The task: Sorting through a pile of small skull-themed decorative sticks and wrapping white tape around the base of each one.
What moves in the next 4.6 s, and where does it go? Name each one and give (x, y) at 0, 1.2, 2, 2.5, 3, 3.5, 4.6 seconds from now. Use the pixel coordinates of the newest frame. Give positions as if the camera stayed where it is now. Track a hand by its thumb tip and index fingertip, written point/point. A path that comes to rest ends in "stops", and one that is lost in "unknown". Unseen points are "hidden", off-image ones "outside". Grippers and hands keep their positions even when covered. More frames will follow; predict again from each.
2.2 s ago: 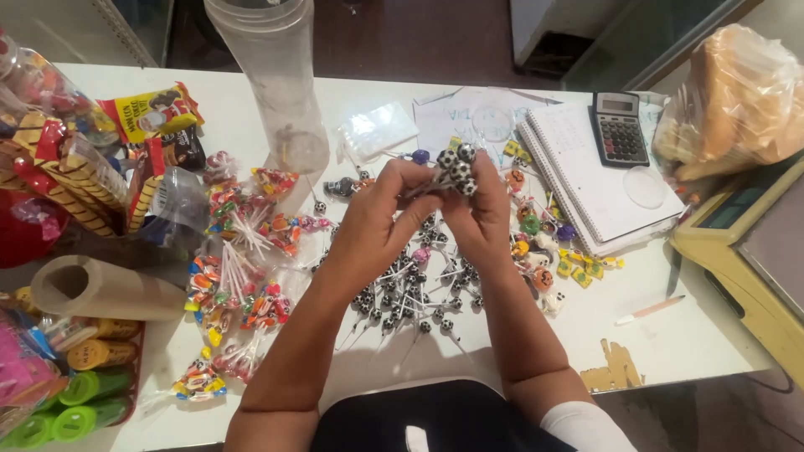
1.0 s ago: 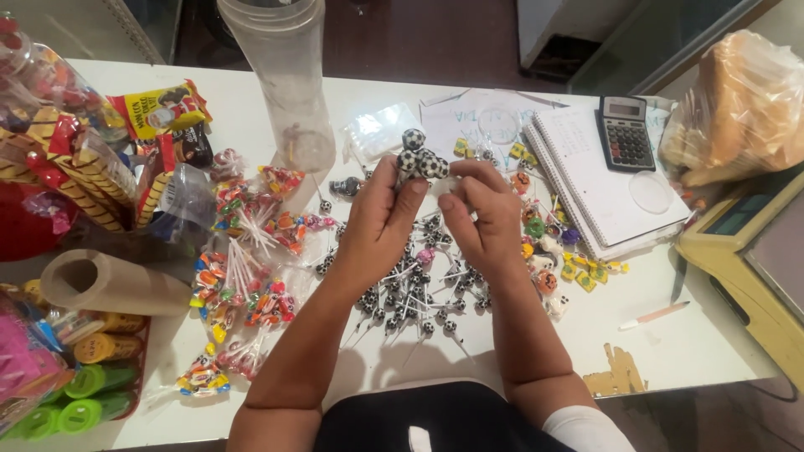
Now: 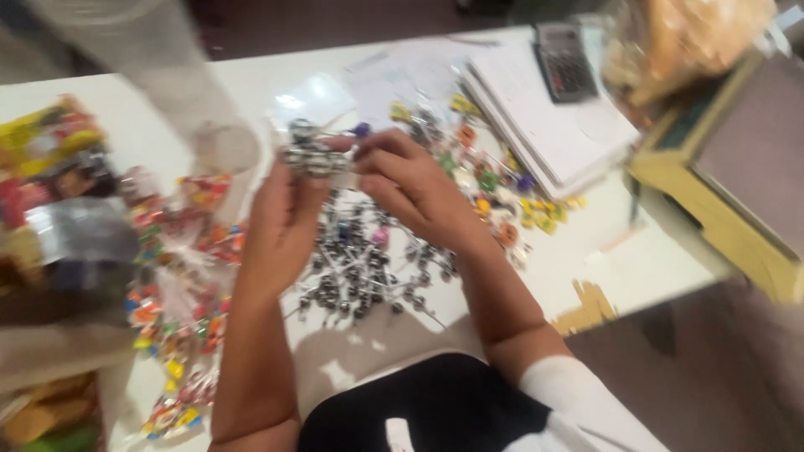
bunch of soccer-ball lollipops: (312, 152) (301, 140) (290, 138) (284, 129) (294, 125) (311, 132) (348, 139)
roll of whitish tape: (345, 176) (339, 163) (325, 166) (319, 163) (325, 160) (333, 167) hidden
red-handled knife: (634, 196) (634, 196) (615, 187) (610, 202) (504, 270) (384, 310) (391, 245)
left hand: (317, 171)/(328, 143) (310, 153)/(319, 151) (295, 164)/(304, 145) (292, 156)/(314, 146) (298, 149)/(321, 153) (314, 151)/(331, 158) (355, 162)/(365, 164)
right hand: (357, 185)/(348, 182) (646, 225)/(647, 221) (596, 223)/(607, 231) (633, 228)/(635, 233) (620, 284)/(551, 250) (384, 307)/(374, 328) (392, 206)/(391, 248)

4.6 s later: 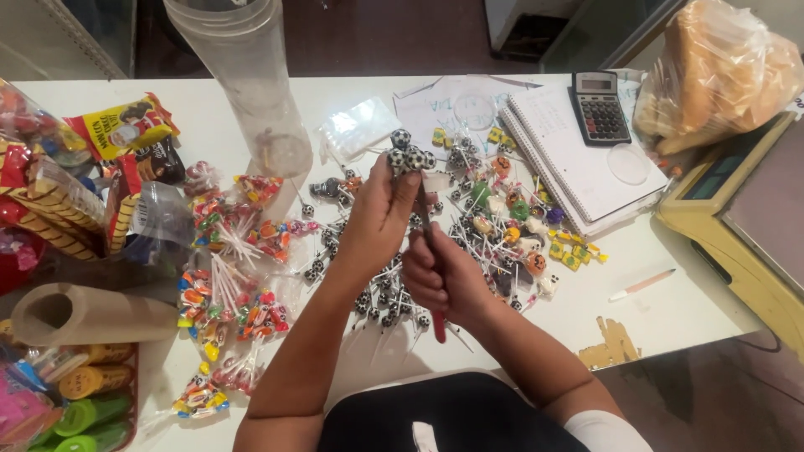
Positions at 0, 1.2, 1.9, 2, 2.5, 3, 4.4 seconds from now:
bunch of soccer-ball lollipops: (408, 156) (393, 158) (432, 174) (434, 172) (438, 191) (425, 184) (341, 154)
roll of whitish tape: hidden (420, 192) (443, 206) (445, 206) (463, 223) (450, 215) (390, 192)
red-handled knife: (431, 257) (459, 286) (463, 255) (465, 253) (482, 250) (470, 269) (619, 263)
left hand: (413, 176)/(418, 180) (398, 180)/(405, 174) (430, 192)/(427, 194) (431, 193)/(433, 193) (447, 208)/(455, 201) (430, 199)/(428, 201) (360, 169)/(361, 150)
right hand: (436, 221)/(430, 261) (466, 256)/(465, 304) (480, 230)/(462, 274) (482, 239)/(462, 281) (492, 249)/(466, 290) (479, 257)/(454, 298) (612, 270)/(627, 255)

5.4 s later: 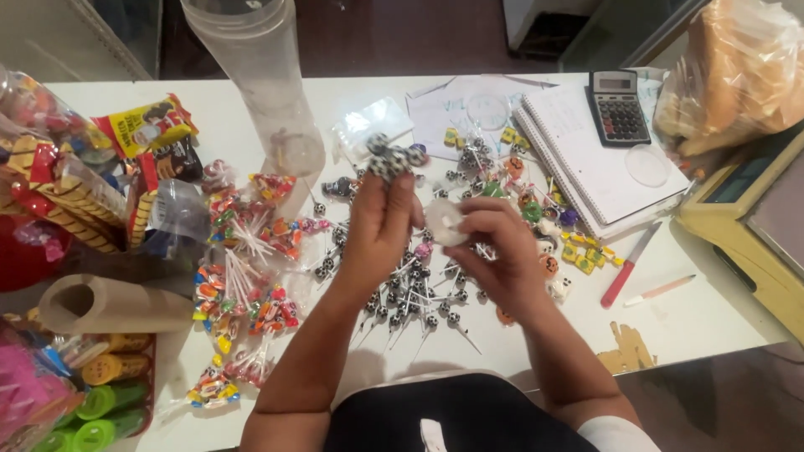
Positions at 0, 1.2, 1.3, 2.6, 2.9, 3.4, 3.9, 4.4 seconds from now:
bunch of soccer-ball lollipops: (393, 158) (438, 178) (443, 181) (452, 186) (449, 164) (485, 188) (472, 193) (474, 180)
left hand: (405, 176)/(423, 181) (455, 218)/(434, 195) (459, 220)/(436, 196) (425, 204)/(429, 192) (422, 194)/(421, 182) (452, 210)/(455, 204) (452, 212)/(442, 209) (451, 213)/(457, 201)
right hand: (444, 247)/(459, 227) (461, 200)/(468, 195) (462, 197)/(469, 194) (456, 204)/(455, 177) (453, 225)/(451, 162) (461, 203)/(457, 186) (457, 217)/(455, 208) (465, 198)/(464, 197)

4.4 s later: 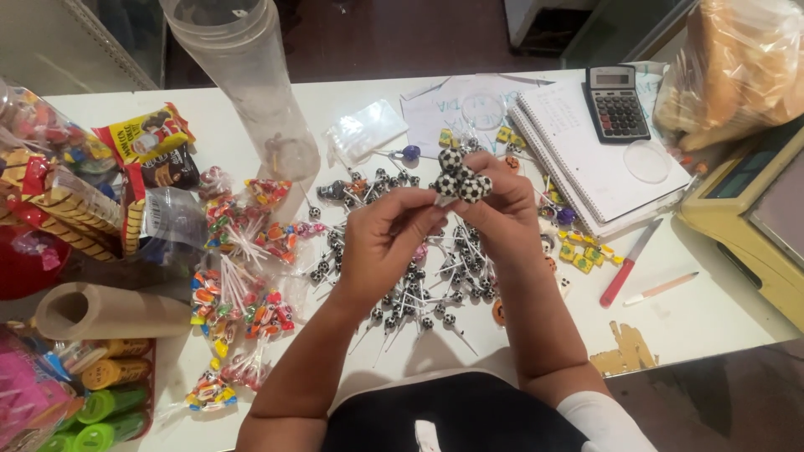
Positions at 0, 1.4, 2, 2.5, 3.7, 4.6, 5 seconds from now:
bunch of soccer-ball lollipops: (461, 180) hidden (392, 193) (398, 210) hidden hidden hidden
left hand: (438, 213)/(444, 201) (434, 215)/(433, 201) (358, 172)/(380, 182) (406, 198)/(402, 196) (288, 62)/(231, 27) (234, 152)/(212, 140) (241, 168)/(226, 161)
right hand: (453, 198)/(453, 197) (423, 218)/(403, 212) (409, 284)/(435, 204) (400, 222)/(403, 245) (569, 196)/(570, 149) (600, 198)/(594, 139) (610, 194)/(600, 137)

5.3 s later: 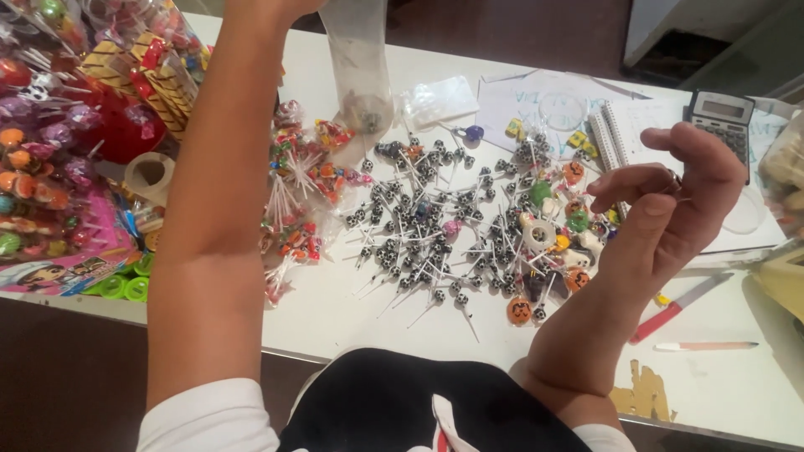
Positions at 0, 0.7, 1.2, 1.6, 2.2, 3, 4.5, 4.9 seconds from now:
small clear bag of black-and-white lollipops: (533, 152) (533, 152) (533, 152) (533, 152) (536, 150) (546, 95) (462, 157) (467, 160)
left hand: (387, 42)/(379, 36) (431, 235)/(424, 185) (458, 263)/(453, 211) (485, 237)/(478, 204) (496, 177)/(487, 152) (481, 162)/(467, 125) (478, 192)/(474, 147) (482, 193)/(476, 148)
right hand: (665, 200)/(677, 143) outside outside/(778, 216) (553, 134)/(563, 118) (539, 150)/(542, 139) (559, 124)/(555, 96) (495, 162)/(494, 160) (492, 166)/(496, 162)

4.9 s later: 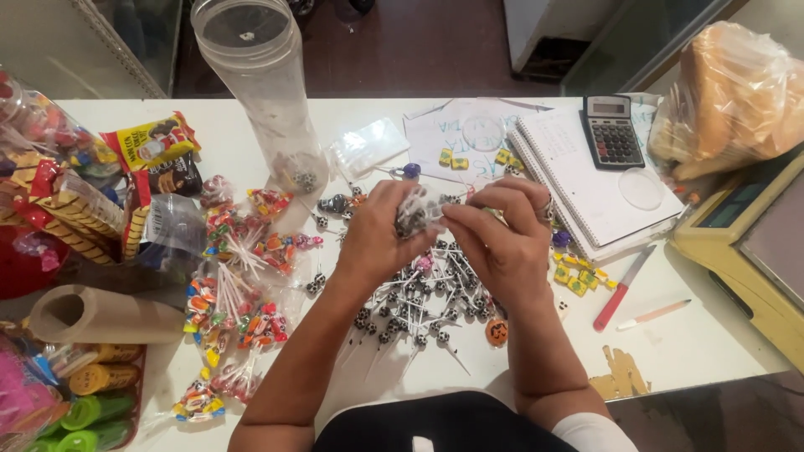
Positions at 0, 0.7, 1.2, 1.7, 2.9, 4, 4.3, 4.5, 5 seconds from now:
small clear bag of black-and-white lollipops: (420, 212) (420, 217) (424, 225) (430, 221) (420, 237) (420, 238) (417, 231) (416, 246) (418, 253)
left hand: (437, 234)/(420, 193) (428, 231)/(418, 196) (424, 239)/(425, 211) (430, 239)/(421, 210) (437, 245)/(434, 228) (442, 248)/(431, 232) (438, 246)/(422, 221) (451, 271)/(431, 222) (442, 286)/(452, 235)
right hand: (445, 214)/(448, 211) (435, 221)/(432, 205) (425, 234)/(421, 219) (423, 228)/(438, 203) (422, 233)/(420, 228) (432, 243)/(417, 212) (440, 245)/(434, 225) (421, 258)/(419, 240) (426, 266)/(429, 262)

